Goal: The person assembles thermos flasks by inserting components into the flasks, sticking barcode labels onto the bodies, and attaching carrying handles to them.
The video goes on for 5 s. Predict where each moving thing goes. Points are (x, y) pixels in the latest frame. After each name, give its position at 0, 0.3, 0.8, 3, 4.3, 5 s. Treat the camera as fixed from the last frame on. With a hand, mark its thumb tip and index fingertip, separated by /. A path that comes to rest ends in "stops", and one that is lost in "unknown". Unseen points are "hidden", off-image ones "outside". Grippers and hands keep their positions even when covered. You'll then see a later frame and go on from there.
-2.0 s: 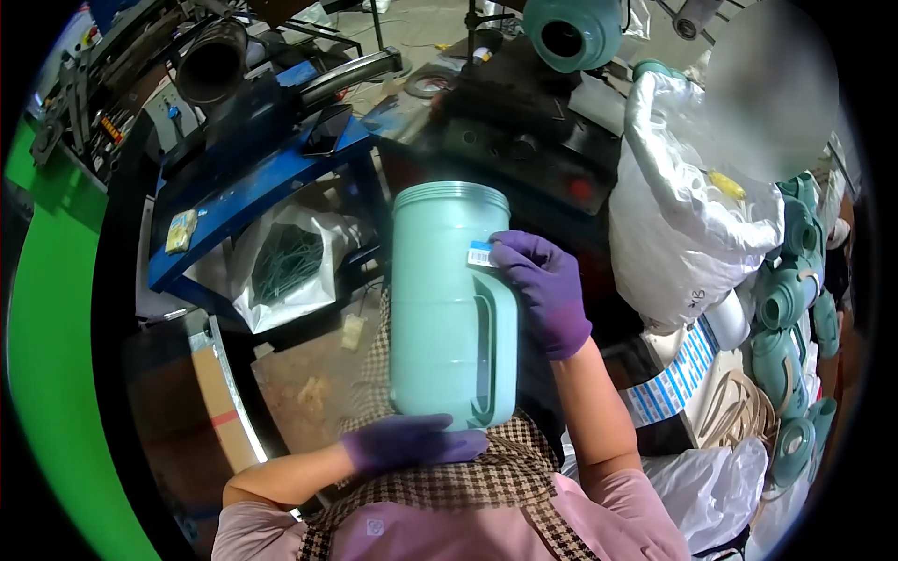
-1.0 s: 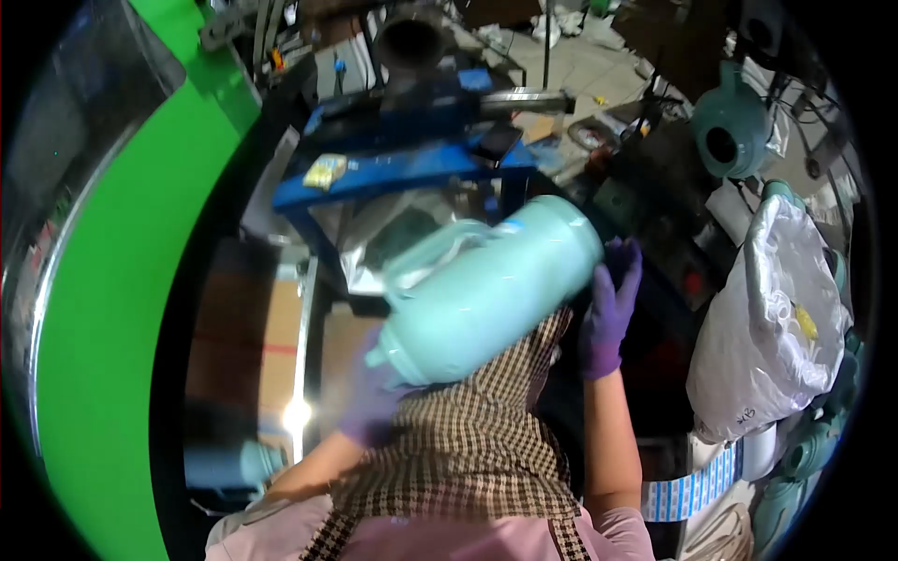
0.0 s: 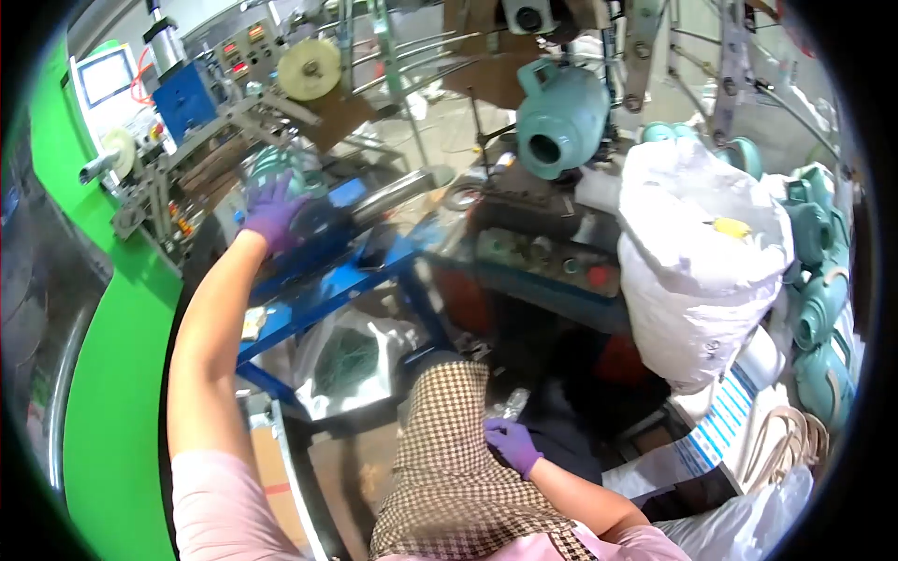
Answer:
mint green thermos flask: (281, 175) (269, 207) (269, 207) (269, 207) (280, 204) (551, 132)
mint green thermos flask: (563, 119) (563, 119) (546, 146) (453, 411) hidden hidden
left hand: (291, 233)/(308, 196) (512, 243)/(513, 178) (524, 222)/(520, 198) (397, 437)/(414, 422) (278, 253)/(265, 210) (532, 174)/(515, 162)
right hand: (485, 435)/(482, 427) (489, 425)/(487, 419) (666, 420)/(670, 407) (478, 407)/(468, 397) unknown

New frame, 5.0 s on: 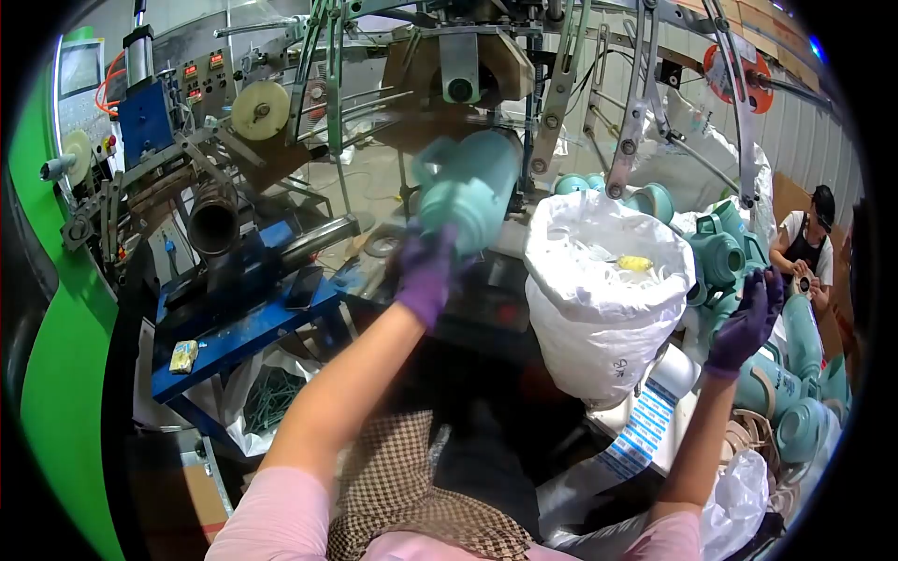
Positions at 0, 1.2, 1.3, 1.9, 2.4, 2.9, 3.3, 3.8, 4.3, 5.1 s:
mint green thermos flask: hidden outside outside outside outside (309, 454) (307, 441) (252, 384) (299, 441) (295, 432)
left hand: (448, 226)/(434, 215) outside outside outside/(215, 558) outside/(219, 545) (335, 476)/(307, 440) (362, 467)/(349, 443) (250, 391)/(211, 361) (318, 455)/(280, 422) (337, 447)/(316, 415)
right hand: (761, 294)/(767, 275) (486, 426)/(476, 410) (468, 427)/(458, 415) (467, 439)/(462, 438) (435, 467)/(432, 466) (341, 506)/(322, 481) (374, 501)/(361, 481) (570, 284)/(570, 272) (629, 246)/(635, 243) (343, 456)/(318, 442)

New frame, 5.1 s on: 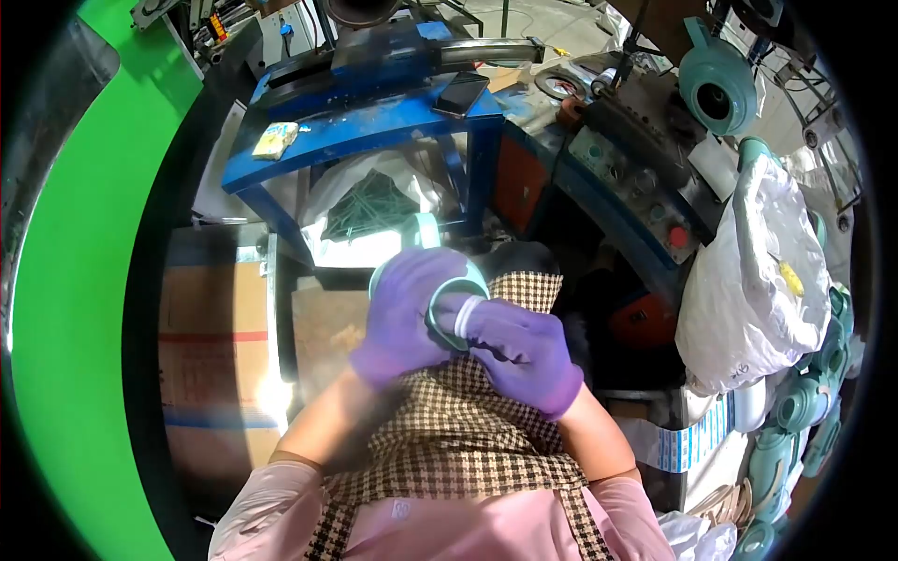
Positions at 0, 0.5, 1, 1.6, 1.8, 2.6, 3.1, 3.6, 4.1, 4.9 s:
mint green thermos flask: (428, 288) (443, 282) (539, 279) (549, 303) (549, 304) (554, 306) (556, 307) (559, 307) (551, 301) (552, 297)
small barcode label: hidden hidden hidden hidden hidden hidden hidden (703, 477) (692, 456) (594, 254)
strip of blue barcode labels: (695, 438) (695, 438) (695, 438) (701, 438) (707, 438) (719, 441) (720, 441) (723, 440) (709, 433) (709, 433)
left hand: (469, 321)/(467, 270) (492, 331)/(496, 292) (507, 394)/(522, 382) (494, 428)/(512, 436) (493, 425)/(513, 433) (496, 428)/(512, 435) (496, 429)/(512, 434) (498, 431)/(513, 435) (495, 399)/(518, 418) (494, 396)/(530, 419)
right hand: (478, 339)/(457, 313) (483, 351)/(471, 338) (642, 425)/(660, 412) (657, 474)/(674, 473) (667, 475)/(683, 473) (696, 474)/(707, 473) (697, 480)/(711, 477) (699, 482)/(710, 477) (686, 452)/(695, 451) (603, 258)/(615, 237)

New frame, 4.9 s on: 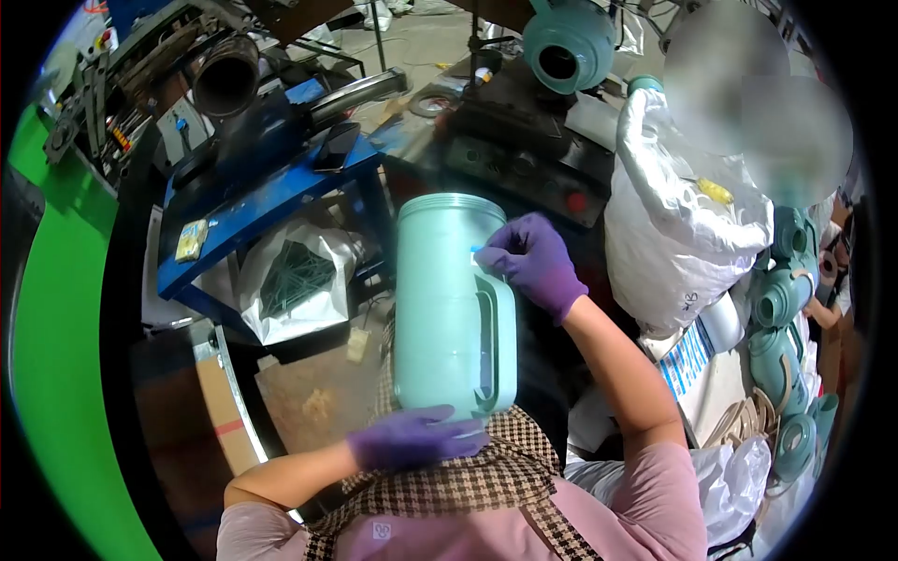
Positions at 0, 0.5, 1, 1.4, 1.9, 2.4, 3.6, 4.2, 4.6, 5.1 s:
mint green thermos flask: (568, 45) (568, 45) (568, 45) (568, 45) (579, 44) (420, 125) (466, 338) (465, 349) (453, 351) (443, 342)
mint green thermos flask: (452, 309) (322, 282) (218, 57) (241, 44) (205, 88) stops
beige carrying handle: hidden hidden hidden hidden hidden hidden hidden (653, 124) (384, 149) (348, 442)
left hand: (440, 413)/(480, 423) (292, 387)/(260, 349) (245, 112)/(238, 68) (239, 119)/(249, 66) (548, 105)/(551, 65) (264, 157)/(240, 150) (463, 213)/(464, 215) (375, 185)/(453, 206) (396, 262)/(416, 242) (399, 381)/(458, 313)
right hand: (486, 256)/(497, 231) (457, 235)/(481, 198) (452, 345)/(451, 330) (456, 364)/(455, 347) (570, 400)/(570, 381) (731, 399)/(743, 404) (768, 371)/(766, 366) (587, 223)/(557, 224) (520, 248)/(505, 243) (547, 283)/(509, 245)

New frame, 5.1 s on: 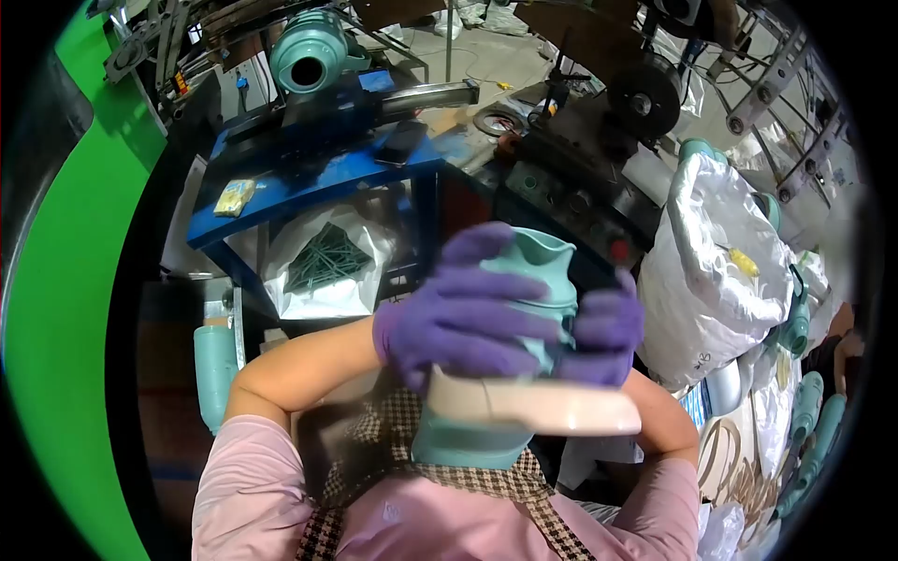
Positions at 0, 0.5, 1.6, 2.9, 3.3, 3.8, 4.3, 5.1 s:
mint green thermos flask: (498, 351) (556, 374) (771, 434) stops
mint green thermos flask: (312, 53) (312, 53) (555, 150) (639, 106) stops
mint green thermos flask: (215, 372) (215, 372) (215, 372) (215, 372) (220, 382) (209, 370) (208, 365) (338, 391)
beige carrying handle: (540, 408) (511, 491) (774, 450) stops
left hand: (466, 378)/(532, 325) (460, 363)/(513, 301) (426, 177)/(456, 174) (420, 282)/(404, 248) (224, 427)/(233, 422) (191, 413)/(195, 412) (182, 346)/(173, 342) (372, 418)/(373, 359)
right hand: (602, 314)/(571, 274) (670, 301)/(650, 267) (773, 397)/(778, 398) (706, 502)/(693, 530) (575, 519)/(569, 495) (551, 406)/(523, 409) (542, 375)/(527, 371) (407, 444)/(397, 425)

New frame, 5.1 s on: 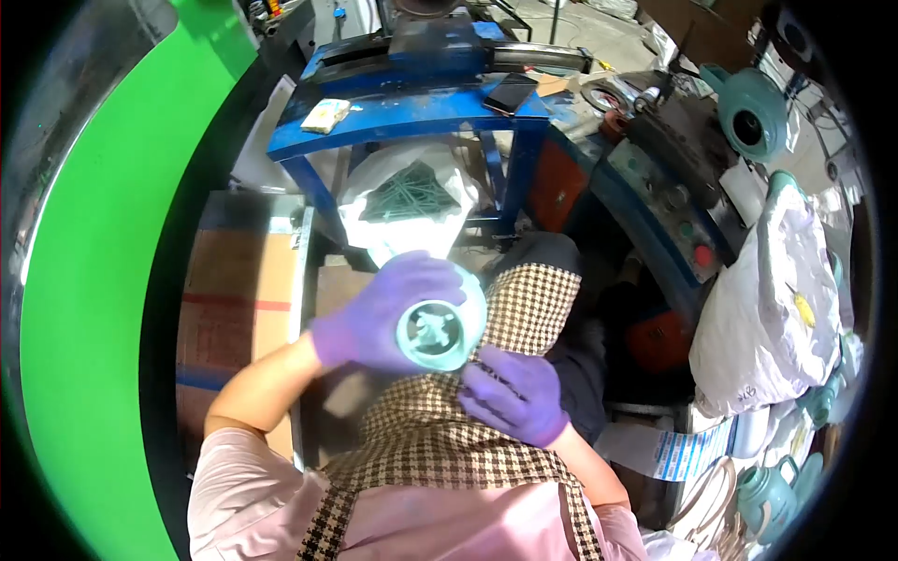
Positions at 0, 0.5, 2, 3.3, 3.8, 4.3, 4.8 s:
mint green thermos flask: (442, 320) (465, 279) (481, 273) (574, 278) (586, 296) (576, 287) (578, 291)
small barcode label: hidden hidden hidden hidden (672, 475) (670, 466) (636, 260)
strip of blue barcode labels: (695, 449) (695, 449) (695, 449) (695, 449) (706, 450) (721, 443) (721, 443)
left hand: (440, 361)/(462, 298) (499, 367)/(520, 303) (468, 312)/(462, 247) (509, 406)/(526, 412) (507, 418)/(529, 417) (526, 418)/(551, 419) (524, 422)/(550, 427)
right hand: (468, 396)/(468, 373) (473, 369)/(480, 331) (799, 261)/(797, 264) (662, 455)/(692, 449) (665, 479)/(678, 483) (670, 473)/(678, 473) (651, 261)/(644, 251)

